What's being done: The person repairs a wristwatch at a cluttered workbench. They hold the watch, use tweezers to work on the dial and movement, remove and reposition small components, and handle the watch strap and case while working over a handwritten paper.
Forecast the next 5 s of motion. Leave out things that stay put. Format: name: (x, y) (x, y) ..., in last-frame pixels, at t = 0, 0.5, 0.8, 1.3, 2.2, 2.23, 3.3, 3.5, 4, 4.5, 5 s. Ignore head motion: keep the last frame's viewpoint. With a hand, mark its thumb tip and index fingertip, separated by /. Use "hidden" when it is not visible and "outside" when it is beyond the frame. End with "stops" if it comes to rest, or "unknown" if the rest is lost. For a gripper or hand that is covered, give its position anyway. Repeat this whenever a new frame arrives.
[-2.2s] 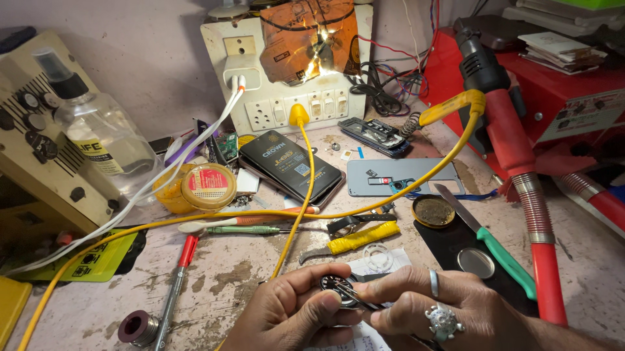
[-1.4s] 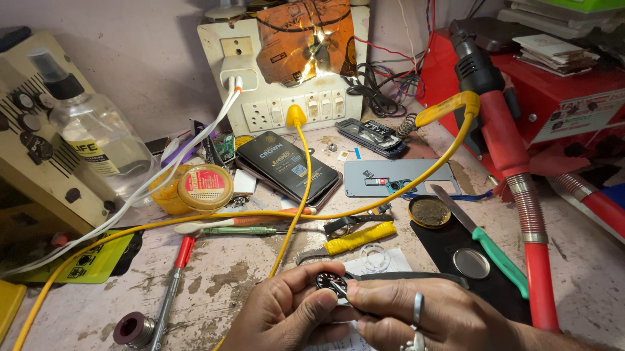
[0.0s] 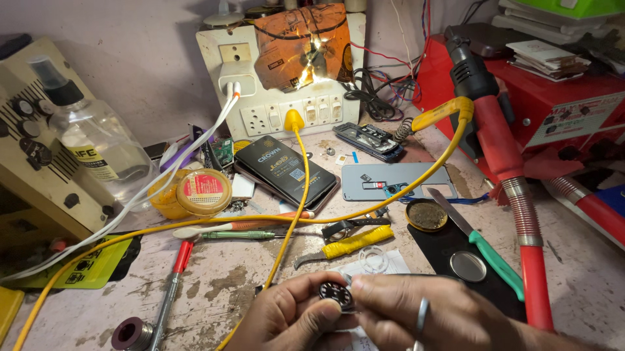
round black watch dial with silver back: (335, 295) (329, 287) (314, 274) (314, 274) (311, 273) (311, 273) (330, 296) (335, 298) (348, 303) (345, 305) (352, 311)
metal tweezers: hidden hidden hidden hidden (414, 307) (414, 304) (433, 291) (431, 290) (423, 312) (425, 334) (411, 325)
left hand: (332, 304)/(346, 280) (332, 303)/(340, 269) (316, 291)/(325, 254) (317, 293)/(325, 255) (316, 294)/(324, 252) (315, 295)/(323, 252) (342, 326)/(334, 277) (345, 330)/(341, 279) (352, 339)/(349, 279) (361, 334)/(349, 282) (359, 338)/(352, 277)
right hand: (374, 325)/(356, 293) (383, 326)/(366, 294) (383, 329)/(365, 297) (372, 330)/(356, 300) (375, 316)/(375, 307) (374, 315)/(375, 307) (384, 281)/(374, 249) (392, 282)/(381, 259) (383, 315)/(386, 310) (377, 326)/(375, 300) (375, 326)/(361, 290)

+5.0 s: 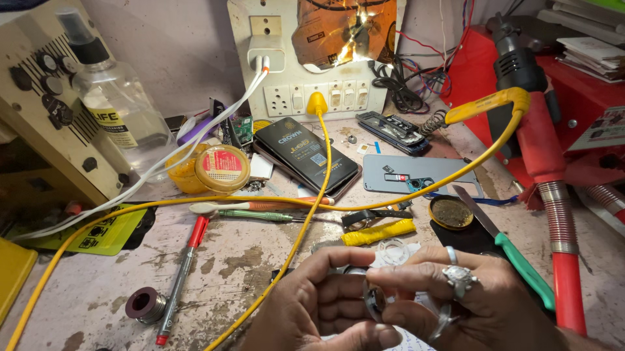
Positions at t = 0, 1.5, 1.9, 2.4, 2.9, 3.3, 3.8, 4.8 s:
round black watch dial with silver back: (371, 302) (342, 262) (343, 260) (347, 264) (379, 303) (362, 281) (358, 270) (352, 257)
metal tweezers: (441, 323) (420, 242) stops
small watch movement: (376, 301) (344, 262) (344, 260) (348, 264) hidden hidden hidden hidden
left hand: (379, 330)/(371, 268) (349, 285)/(337, 231) (350, 285)/(343, 239) (352, 284)/(347, 238) (387, 330)/(380, 288) (367, 303)/(363, 265) (367, 291)/(358, 254) (359, 277)/(350, 244)
right hand: (395, 319)/(383, 282) (431, 249)/(421, 224) (429, 247)/(422, 225) (486, 292)/(469, 273) (415, 239)/(399, 216) (294, 182)/(289, 180) (291, 188)/(291, 187) (300, 193)/(281, 179)

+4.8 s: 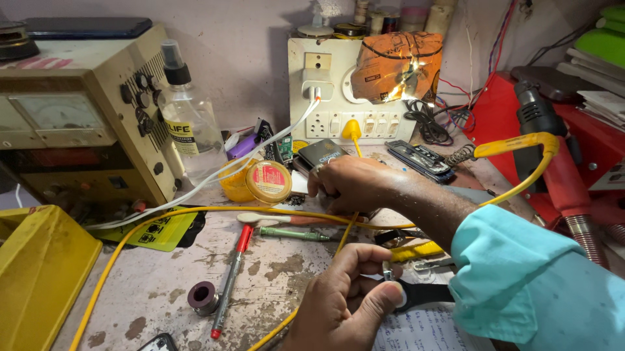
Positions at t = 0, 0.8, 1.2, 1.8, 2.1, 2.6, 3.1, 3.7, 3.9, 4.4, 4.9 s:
round black watch dial with silver back: (388, 271) (383, 281) (391, 288) (393, 289) (395, 293) (391, 284) (390, 289) (394, 290) (393, 296) (409, 338) (400, 347)
small watch movement: hidden (382, 282) (390, 289) (392, 289) (393, 294) (388, 288) (394, 291) (411, 308) (416, 314) (431, 329) (431, 332)
left hand: (395, 290)/(385, 259) (385, 306)/(373, 266) (388, 310)/(380, 271) (393, 313)/(386, 277) (392, 313)/(389, 280) (395, 310)/(383, 270) (394, 305)/(385, 268) (405, 318)/(382, 272) (411, 326)/(390, 275) outside/(416, 298) (381, 348)/(407, 297)
right hand: (334, 210)/(316, 195) (416, 274)/(401, 254) (415, 293)/(406, 278) (415, 294)/(409, 283) (418, 292)/(407, 283) (422, 275)/(414, 258) (402, 305)/(396, 281) (433, 313)/(428, 316) (442, 339)/(447, 334) (463, 293)/(452, 286) (450, 345)/(428, 329)

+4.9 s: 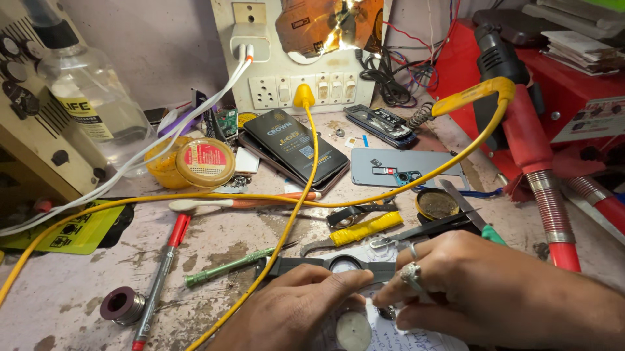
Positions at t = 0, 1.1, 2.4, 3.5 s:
left hand: (337, 333)/(363, 275) outside/(343, 307) (323, 266)/(320, 264) (344, 285)/(339, 257)
right hand: (408, 322)/(385, 307) (403, 325)/(382, 306) (379, 156)/(374, 141) (442, 234)/(432, 220)

